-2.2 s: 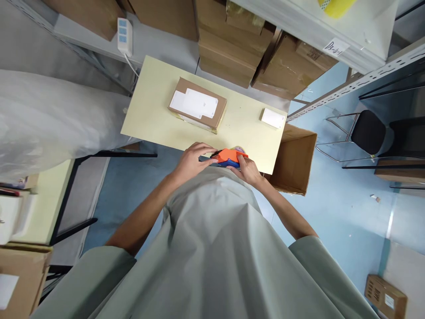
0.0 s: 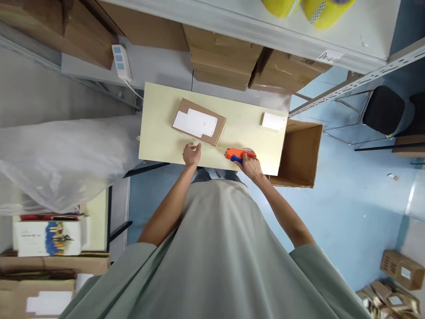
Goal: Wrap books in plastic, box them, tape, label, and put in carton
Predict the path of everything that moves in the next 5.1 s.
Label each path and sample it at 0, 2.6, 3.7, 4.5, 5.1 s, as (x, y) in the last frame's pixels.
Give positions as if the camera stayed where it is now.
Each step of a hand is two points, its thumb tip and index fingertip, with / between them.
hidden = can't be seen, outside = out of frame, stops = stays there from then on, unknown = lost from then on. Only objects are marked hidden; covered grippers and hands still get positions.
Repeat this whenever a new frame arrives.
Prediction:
orange and blue tape dispenser: (239, 155) (233, 140) (238, 148) (216, 159) (226, 143)
small cardboard box: (199, 122) (206, 123) (196, 133) (190, 135) (190, 136)
left hand: (204, 144)/(197, 142) (201, 140)/(195, 116) (214, 137)/(197, 115) (202, 158)/(208, 143) (202, 162)/(211, 146)
right hand: (235, 161)/(243, 154) (240, 146)/(237, 143) (246, 153)/(242, 149) (226, 162)/(220, 158) (233, 149)/(230, 144)

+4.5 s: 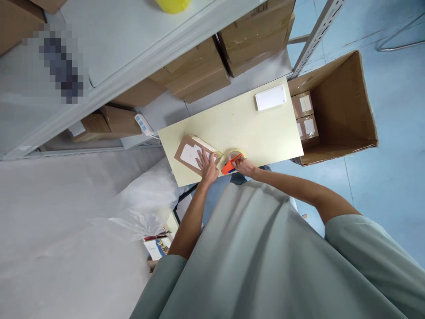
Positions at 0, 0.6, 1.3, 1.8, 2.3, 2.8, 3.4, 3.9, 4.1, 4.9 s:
orange and blue tape dispenser: (232, 162) (233, 144) (235, 146) (230, 150) (224, 137) (140, 64) (107, 20) (114, 22) stops
small cardboard box: (197, 155) (197, 156) (196, 156) (193, 156) (193, 156) (189, 164) (189, 164) (193, 159) (198, 159) (194, 155)
left hand: (217, 169)/(216, 153) (217, 172)/(219, 155) (217, 167)/(219, 152) (217, 164)/(217, 149) (217, 166)/(218, 153) (149, 122)/(127, 96) (122, 129)/(116, 110) (184, 138)/(183, 133) (191, 138)/(190, 135) (184, 159)/(182, 164)
right hand: (239, 164)/(234, 161) (239, 148)/(236, 144) (236, 155)/(235, 152) (230, 156)/(234, 151) (219, 146)/(223, 138) (137, 95)/(136, 70) (106, 45)/(100, 15) (215, 147)/(223, 149) (221, 158)/(218, 161) (209, 150)/(215, 153)

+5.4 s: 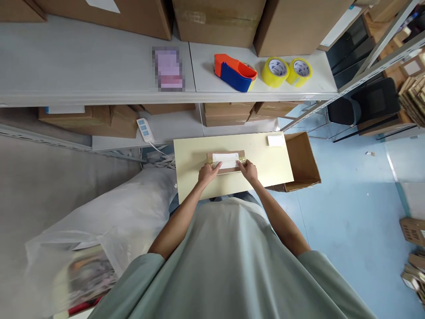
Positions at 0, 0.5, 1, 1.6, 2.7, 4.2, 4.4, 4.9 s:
small cardboard box: (226, 162) (227, 172) (241, 161) (241, 163) (246, 161) stops
white shipping label: hidden hidden hidden hidden (270, 140) (290, 135) (288, 136) (293, 147)
left hand: (221, 163)/(213, 169) (217, 176)/(213, 175) (226, 175)/(225, 166) (230, 174)/(222, 160) (267, 149)/(264, 139) (278, 146)/(279, 138) stops

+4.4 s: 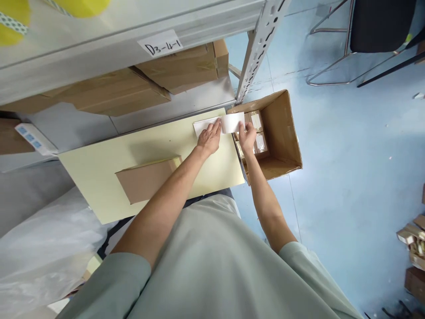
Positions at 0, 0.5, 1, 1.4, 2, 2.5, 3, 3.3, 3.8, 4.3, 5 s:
white shipping label: (232, 122) (247, 135) (203, 160) (168, 182) (117, 215) (65, 233) (33, 245) (16, 252) (19, 256) (8, 284) (28, 261)
left hand: (217, 142)/(222, 122) (220, 142)/(223, 123) (199, 169)/(210, 171) (158, 198)/(170, 193) (87, 236)/(119, 222) (53, 263)/(71, 256) (12, 282)/(37, 270) outside/(22, 277) outside/(19, 279) (6, 286)/(25, 277) (27, 265)/(38, 260)
right hand: (240, 119)/(239, 127) (258, 135)/(254, 143) (209, 167)/(207, 167) (173, 199)/(171, 189) (130, 214)/(141, 199) (78, 234)/(92, 218) (50, 241)/(69, 222) (37, 248)/(55, 230) (35, 253)/(62, 230) outside/(16, 280) (9, 273)/(41, 261)

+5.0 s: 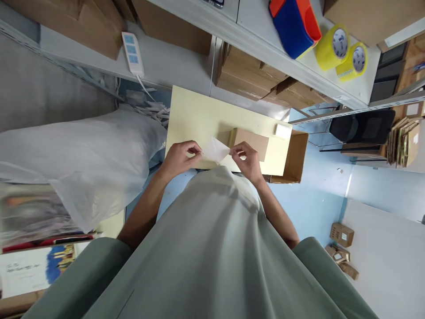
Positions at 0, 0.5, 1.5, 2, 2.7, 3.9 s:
white shipping label: (218, 150) (245, 136) (266, 145) (280, 148) (270, 152) (253, 146)
label backing paper: (207, 154) (144, 114) hidden hidden hidden hidden
left hand: (202, 154)/(201, 155) (140, 115)/(134, 114) (268, 143)/(256, 140) (279, 146)/(266, 148) (272, 149)/(260, 152) (246, 143)/(240, 146)
right hand: (230, 149)/(231, 154) (256, 139)/(254, 143) (274, 146)/(268, 150) (280, 157)/(273, 156) (277, 154)/(270, 157) (263, 147)/(261, 152)

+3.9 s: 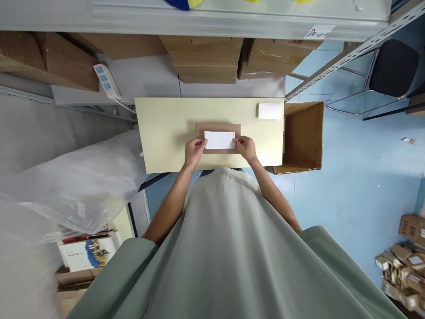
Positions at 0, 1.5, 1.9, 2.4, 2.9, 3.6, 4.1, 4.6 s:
left hand: (208, 138)/(205, 142) (207, 138)/(206, 141) (207, 138)/(206, 142) (206, 139)/(207, 142) (206, 139)/(207, 142) (207, 146)/(204, 144) stops
right hand: (232, 138)/(234, 144) (230, 142)/(231, 142) (222, 143)/(223, 143) (215, 137)/(216, 139) (209, 133)/(213, 136) (208, 129)/(212, 135) (227, 145)/(230, 153) (236, 157)/(237, 146)

